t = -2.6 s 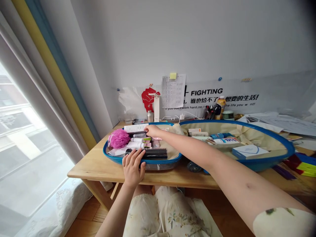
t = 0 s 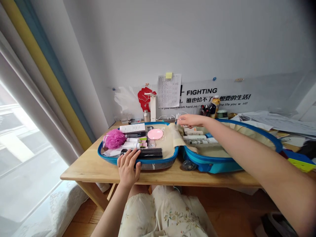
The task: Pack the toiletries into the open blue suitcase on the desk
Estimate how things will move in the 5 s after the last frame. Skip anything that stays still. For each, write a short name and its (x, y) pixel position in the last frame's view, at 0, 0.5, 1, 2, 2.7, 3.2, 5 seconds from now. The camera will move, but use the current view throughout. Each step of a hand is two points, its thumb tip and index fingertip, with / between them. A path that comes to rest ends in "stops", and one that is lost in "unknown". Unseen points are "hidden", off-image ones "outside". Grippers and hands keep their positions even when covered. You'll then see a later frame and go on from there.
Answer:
small clear bottle: (177, 120) (155, 137) (152, 142) (152, 142) hidden hidden hidden
slim beige cosmetic box: (190, 129) (190, 129) (190, 129) (186, 130) (158, 138) (156, 143) (154, 146)
right hand: (176, 124)/(178, 128) (153, 136)/(155, 137) (194, 134)/(196, 132) (187, 131)/(189, 130) (163, 141)/(161, 137) (161, 148)/(161, 145) (190, 131)/(191, 130)

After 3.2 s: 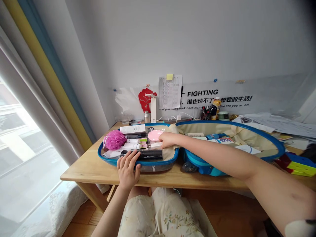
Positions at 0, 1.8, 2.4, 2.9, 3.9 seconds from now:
cream cosmetic bottle: (196, 135) (192, 134) (154, 137) (155, 146) (155, 146)
white and green tube: (199, 139) (199, 139) (199, 139) (199, 139) (191, 133)
right hand: (162, 150)/(161, 146) (190, 132)/(192, 131) (157, 140)/(160, 138) (164, 127)/(161, 128) (193, 135)/(196, 133)

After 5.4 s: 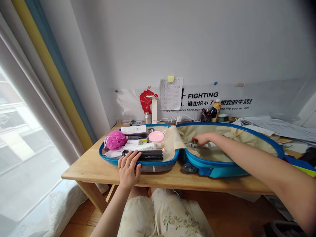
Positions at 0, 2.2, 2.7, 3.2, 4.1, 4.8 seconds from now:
patterned hand cream tube: (195, 144) (141, 141) (141, 141) (139, 141) stops

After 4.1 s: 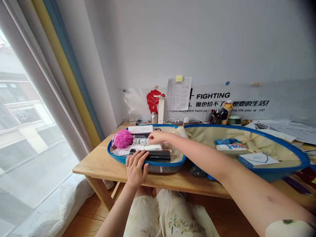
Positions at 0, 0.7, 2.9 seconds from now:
small blue bottle: (222, 142) (222, 142) (219, 135)
right hand: (148, 144)/(148, 142) (149, 143)/(151, 140) (215, 133)/(218, 132)

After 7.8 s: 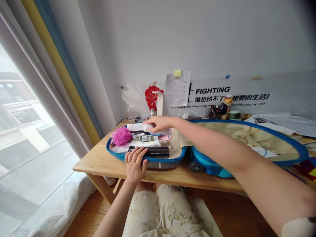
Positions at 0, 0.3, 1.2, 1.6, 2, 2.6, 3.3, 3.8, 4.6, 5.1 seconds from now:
open blue suitcase: (188, 147) (188, 147) (188, 147) (188, 147) (188, 147) (188, 147) (188, 147) (186, 147) (163, 146) (155, 146)
toothpaste tube: (143, 127) (142, 140) (126, 141) stops
white and blue box: (263, 152) (263, 152) (263, 152) (236, 138) (202, 121) (139, 130) (120, 132) stops
left hand: (145, 158)/(146, 148) (145, 158)/(147, 149) (144, 159)/(146, 148) (144, 158)/(146, 148) (144, 159)/(146, 148) (145, 158)/(147, 148) (144, 159)/(146, 149) (145, 159)/(145, 157) (119, 160)/(120, 158) (112, 160)/(114, 157)
right hand: (152, 131)/(144, 127) (138, 143)/(135, 142) (241, 133)/(244, 134) unknown

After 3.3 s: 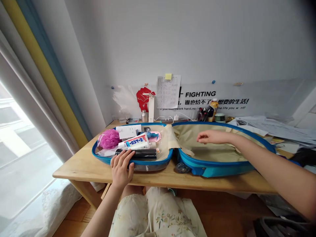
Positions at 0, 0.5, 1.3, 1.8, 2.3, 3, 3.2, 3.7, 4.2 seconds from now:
open blue suitcase: (175, 148) (174, 148) (151, 148) (144, 148) stops
white and blue box: (127, 132) (127, 132) (127, 132) (127, 132) (127, 132) (106, 131) (127, 117) (198, 153) (202, 154)
left hand: (132, 161)/(134, 151) (132, 162)/(133, 160) (105, 163)/(107, 162) (98, 164)/(100, 160) (95, 137)/(98, 130) (99, 133)/(103, 127) (121, 121)/(120, 113) (188, 151)/(191, 146) (194, 161)/(195, 150)
right hand: (198, 140)/(197, 143) (215, 166)/(212, 167) (183, 165)/(181, 166) (187, 165)/(183, 161) (218, 166)/(213, 152) stops

